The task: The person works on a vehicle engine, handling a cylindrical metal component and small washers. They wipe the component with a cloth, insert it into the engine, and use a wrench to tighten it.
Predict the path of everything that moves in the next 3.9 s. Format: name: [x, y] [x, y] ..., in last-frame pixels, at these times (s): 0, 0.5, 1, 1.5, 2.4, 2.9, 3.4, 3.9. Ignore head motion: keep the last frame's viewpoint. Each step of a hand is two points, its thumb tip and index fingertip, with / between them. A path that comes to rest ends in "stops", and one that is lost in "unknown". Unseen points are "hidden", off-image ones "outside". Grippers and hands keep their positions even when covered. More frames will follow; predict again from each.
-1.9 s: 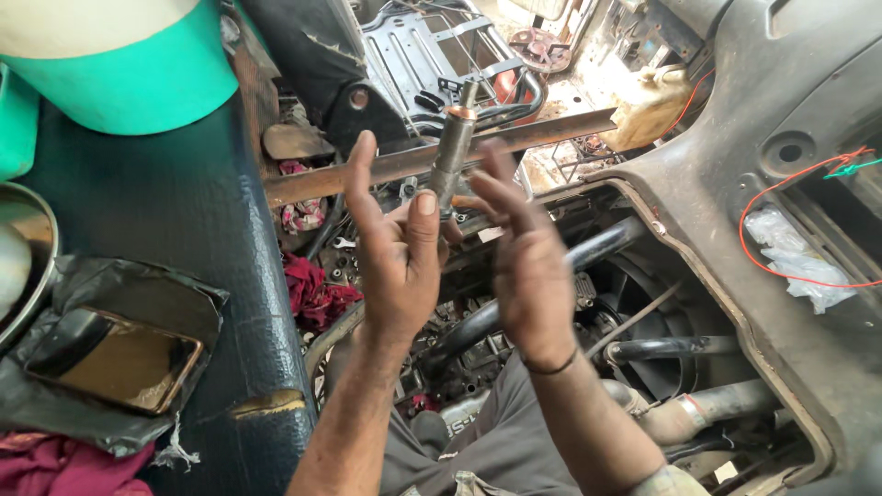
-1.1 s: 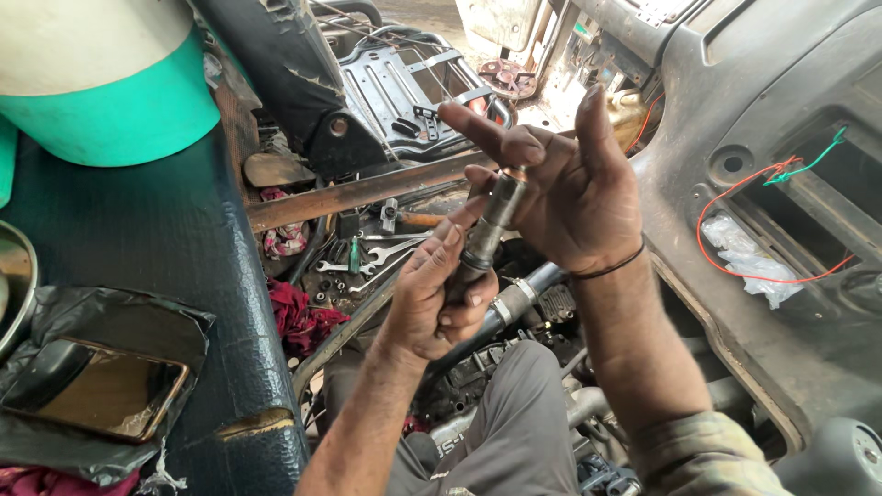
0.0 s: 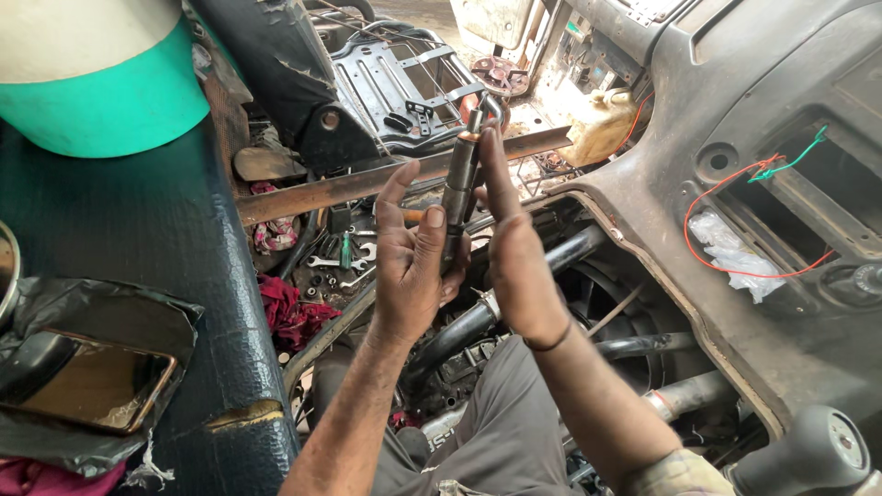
cylindrical metal fuel injector: [459, 193] [458, 193] [459, 194] [456, 203] [551, 257] [509, 277] [500, 281] [494, 286]
left hand: [432, 213]/[416, 164] [428, 208]/[416, 164] [423, 203]/[427, 161] [386, 214]/[422, 170] unknown
right hand: [523, 222]/[493, 142] [513, 225]/[472, 168] [511, 265]/[480, 209] [481, 265]/[476, 233] [569, 244]/[561, 242] [540, 306]/[528, 295] [532, 317]/[521, 319] [525, 310]/[528, 304]

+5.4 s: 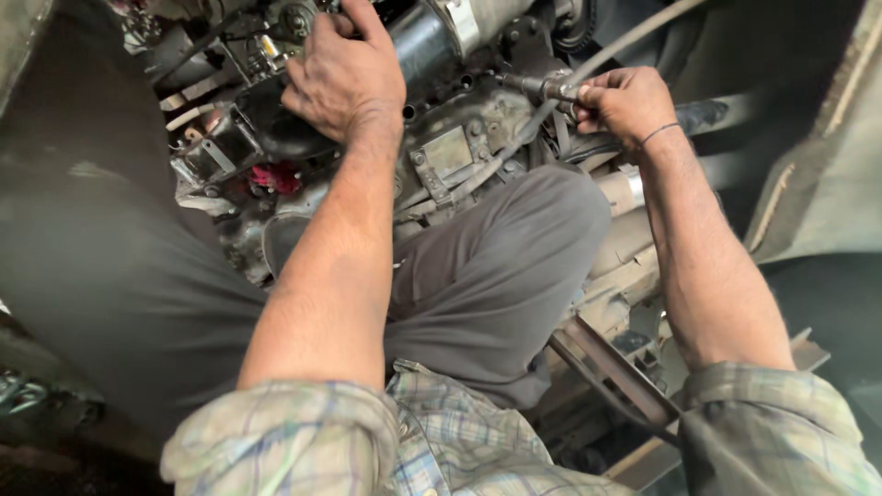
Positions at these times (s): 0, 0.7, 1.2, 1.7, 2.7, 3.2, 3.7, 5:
cylindrical metal fuel injector: [550, 88] [507, 77] [493, 78] [488, 72] hidden hidden hidden hidden
left hand: outside/[350, 34] [341, 0]/[340, 31] [342, 7]/[337, 33] [340, 5]/[344, 40] [333, 22]/[329, 42] [336, 26]/[333, 47] [348, 32]/[345, 51] [358, 45]/[358, 71]
right hand: [582, 86]/[579, 94] [526, 78]/[532, 88] [507, 77]/[518, 95] [499, 68]/[500, 81] [481, 66]/[475, 79] [480, 67]/[473, 81] [497, 71]/[495, 83] outside

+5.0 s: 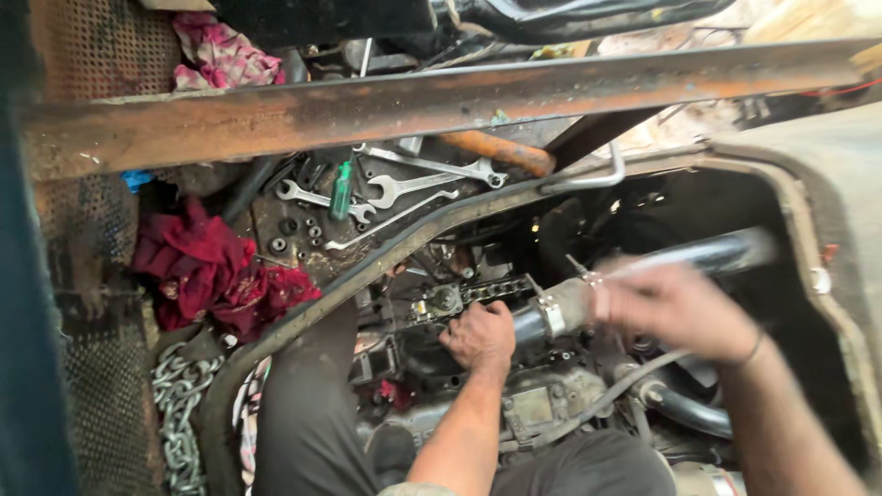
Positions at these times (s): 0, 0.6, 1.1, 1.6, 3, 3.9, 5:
left hand: [491, 303]/[483, 314] [493, 308]/[481, 318] [493, 280]/[482, 290] [484, 278]/[476, 290] [482, 279]/[471, 296] [488, 277]/[480, 286] [510, 283]/[498, 281]

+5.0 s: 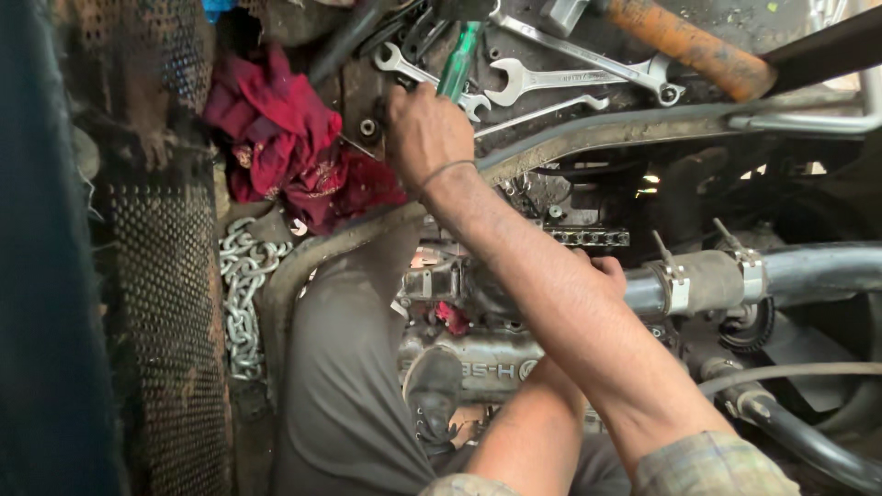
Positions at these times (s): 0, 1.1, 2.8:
dark red cloth rag: [289, 141] [351, 139] [426, 94]
left hand: [617, 278]/[600, 268] [359, 167]/[305, 152] [391, 103]/[389, 87]
right hand: [407, 118]/[407, 105] [561, 304]/[558, 291] [437, 113]/[428, 97]

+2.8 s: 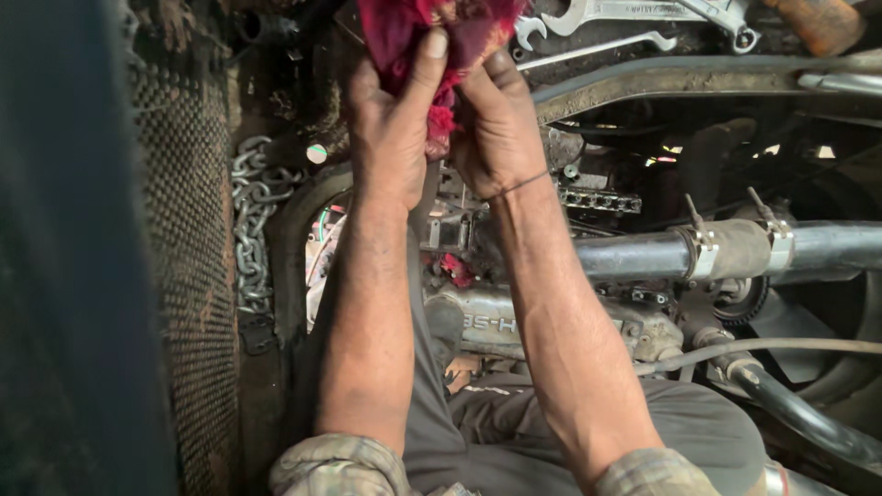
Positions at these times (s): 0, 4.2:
dark red cloth rag: [434, 41] [321, 132]
left hand: [410, 43]/[405, 25] [425, 83]/[387, 81]
right hand: [466, 58]/[454, 39] [638, 264]/[636, 259]

